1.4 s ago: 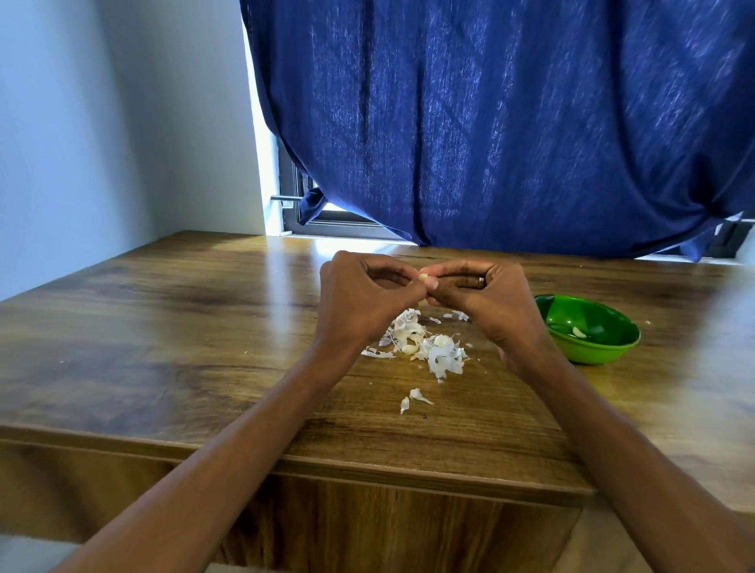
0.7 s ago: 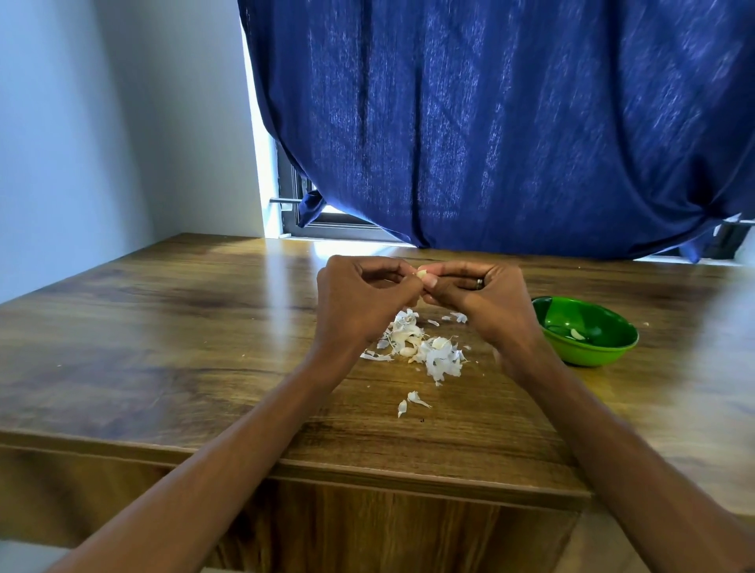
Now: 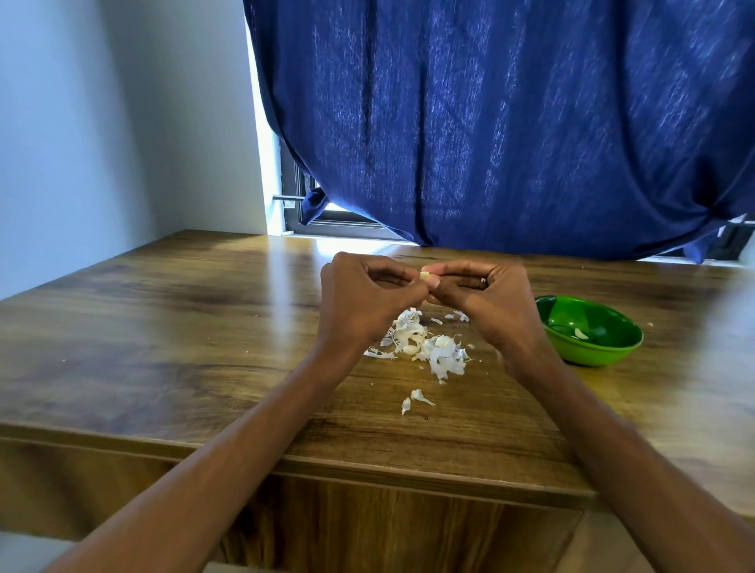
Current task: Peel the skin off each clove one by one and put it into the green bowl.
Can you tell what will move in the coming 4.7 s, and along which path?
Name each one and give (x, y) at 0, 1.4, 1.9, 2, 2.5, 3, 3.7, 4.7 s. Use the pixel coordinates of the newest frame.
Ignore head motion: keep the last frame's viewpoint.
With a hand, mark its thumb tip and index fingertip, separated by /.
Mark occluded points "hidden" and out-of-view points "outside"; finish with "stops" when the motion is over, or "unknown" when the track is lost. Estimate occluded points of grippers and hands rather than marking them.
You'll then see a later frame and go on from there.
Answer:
left hand: (422, 285)/(419, 275) (416, 274)/(422, 267) (426, 275)/(420, 271) (425, 279)/(420, 272) (427, 285)/(418, 273) (425, 288)/(416, 282) (414, 277)/(414, 278) (414, 270)/(420, 274)
right hand: (425, 284)/(428, 270) (432, 278)/(429, 262) (424, 286)/(424, 270) (426, 289)/(424, 271) (426, 291)/(423, 274) (423, 295)/(421, 279) (427, 285)/(424, 269) (439, 276)/(432, 259)

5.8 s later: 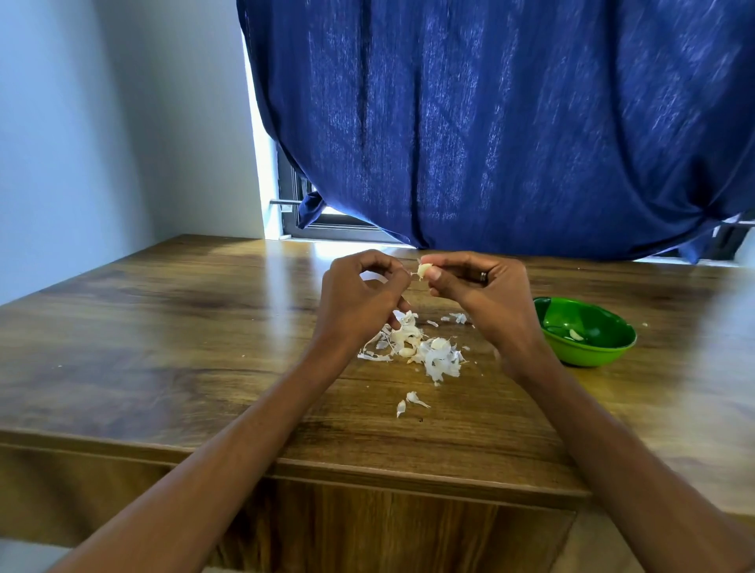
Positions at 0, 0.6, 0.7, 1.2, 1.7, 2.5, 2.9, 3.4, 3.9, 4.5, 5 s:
small garlic clove: (425, 271) (422, 277) (422, 277) (426, 271) (425, 272) (422, 272) (424, 271) (425, 270) (418, 271) (409, 279) (420, 272)
left hand: (405, 272)/(402, 277) (413, 264)/(417, 267) (414, 274)/(414, 273) (405, 275)/(410, 282) (419, 275)/(417, 276) (411, 275)/(409, 280) (414, 282)/(408, 282) (420, 273)/(417, 270) (417, 274)/(412, 271) (413, 280)/(407, 277) (415, 277)/(416, 271)
right hand: (428, 273)/(428, 256) (429, 277)/(424, 263) (427, 278)/(422, 267) (431, 272)/(428, 262) (429, 272)/(425, 265) (432, 271)/(426, 264) (428, 271)/(430, 264) (432, 267)/(436, 263) (424, 274)/(428, 271) (413, 288)/(418, 280) (428, 277)/(424, 265)

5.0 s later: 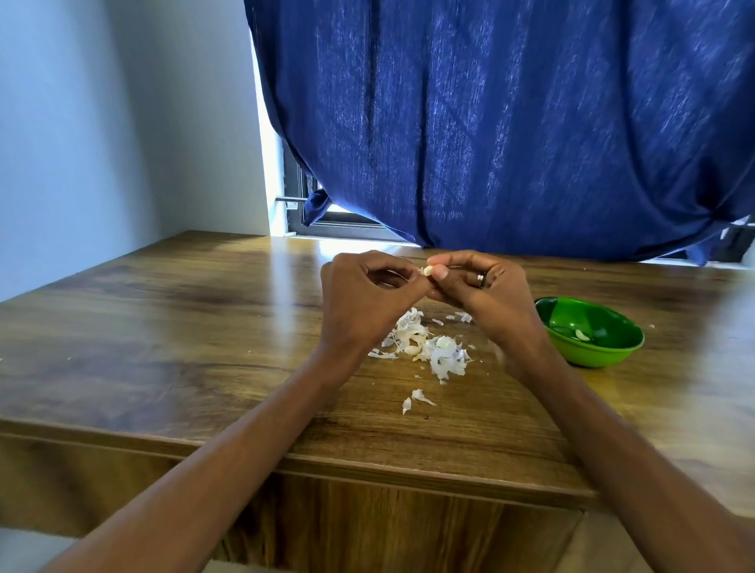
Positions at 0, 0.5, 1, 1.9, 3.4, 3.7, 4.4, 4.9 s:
small garlic clove: (427, 271) (432, 271) (446, 265) (468, 263) hidden hidden hidden hidden
small garlic clove: hidden hidden hidden hidden hidden (428, 342) (427, 307) (446, 295)
left hand: (422, 275)/(423, 269) (402, 262)/(408, 256) (424, 278)/(418, 282) (419, 300)/(429, 300) (372, 275)/(387, 298) (380, 262)/(390, 266) (390, 271)/(403, 274) (444, 305)/(446, 285)
right hand: (434, 276)/(431, 263) (442, 275)/(435, 260) (455, 268)/(448, 254) (472, 264)/(471, 250) (421, 334)/(410, 331) (425, 342)/(415, 339) (427, 305)/(429, 302) (450, 296)/(441, 292)

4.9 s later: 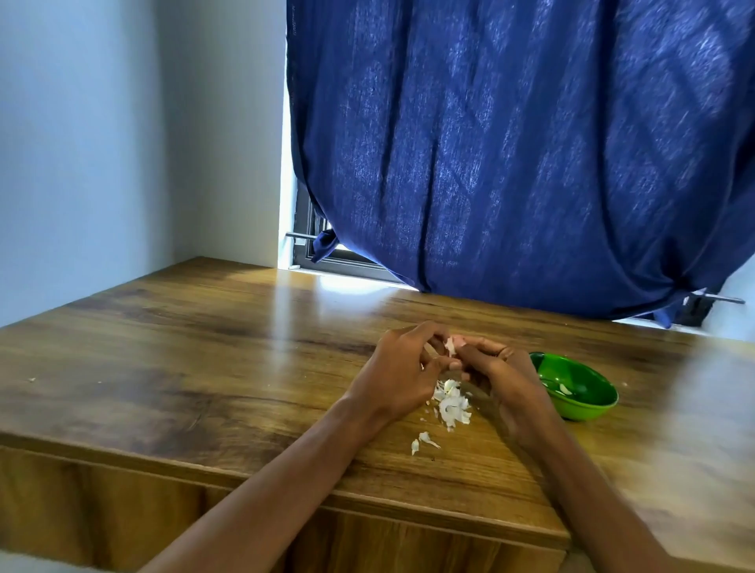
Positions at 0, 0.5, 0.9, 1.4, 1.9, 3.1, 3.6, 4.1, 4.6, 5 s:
left hand: (449, 356)/(451, 338) (420, 352)/(440, 338) (438, 349)/(447, 335) (433, 342)/(437, 337) (437, 350)/(448, 344) (421, 349)/(435, 346) (416, 346)/(418, 345) (432, 331)/(443, 326) (446, 329)/(446, 326) (442, 335)/(447, 336)
right hand: (455, 348)/(446, 343) (462, 354)/(459, 336) (464, 352)/(459, 342) (460, 359)/(448, 336) (456, 351)/(447, 353) (444, 358)/(441, 339) (449, 350)/(441, 332) (457, 343)/(453, 330) (457, 342)/(454, 330) (456, 343)/(450, 336)

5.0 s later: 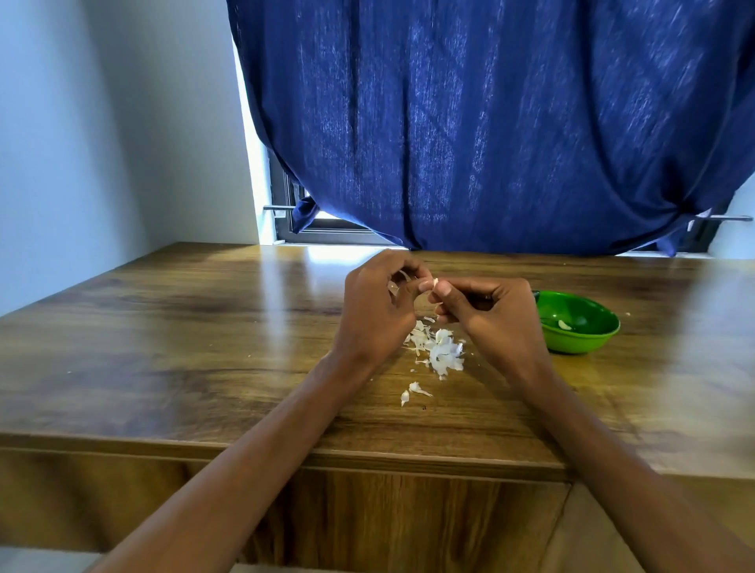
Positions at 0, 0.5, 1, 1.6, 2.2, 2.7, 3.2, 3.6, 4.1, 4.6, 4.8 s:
small garlic clove: (435, 284) (441, 282) (450, 276) (464, 268) (454, 277) (433, 277) (437, 282) stops
left hand: (425, 280)/(428, 280) (423, 283)/(428, 283) (425, 288)/(433, 286) (425, 302)/(435, 295) (443, 280)/(443, 263) (430, 283)/(422, 277) (433, 286)/(428, 281) (431, 285)/(431, 279) (432, 286)/(432, 284) stops
right hand: (440, 286)/(433, 279) (447, 285)/(442, 277) (453, 280)/(444, 272) (467, 270)/(452, 259) (453, 278)/(439, 276) (435, 288)/(436, 274) (439, 290)/(438, 278) stops

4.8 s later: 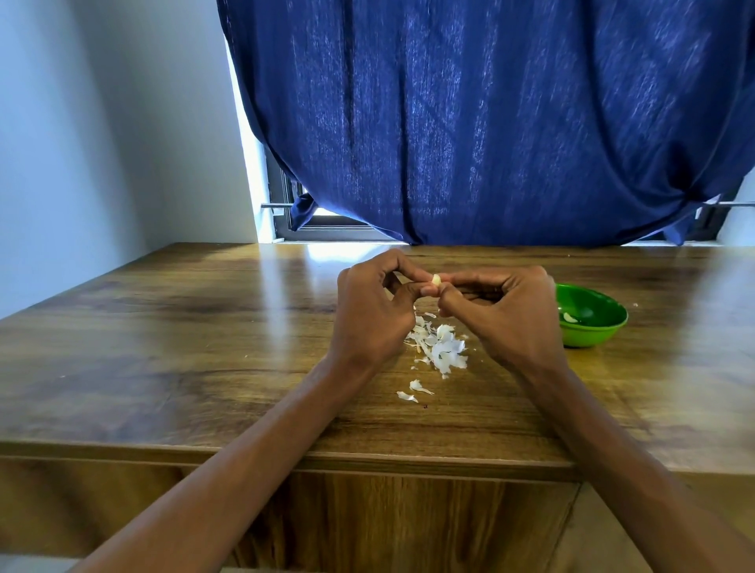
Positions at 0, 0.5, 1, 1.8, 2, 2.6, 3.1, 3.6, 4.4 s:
right hand: (439, 289)/(438, 275) (445, 279)/(439, 266) (441, 287)/(440, 272) (444, 275)/(443, 264) (441, 277)/(443, 262) (440, 282)/(440, 272) (440, 280)/(440, 268) stops

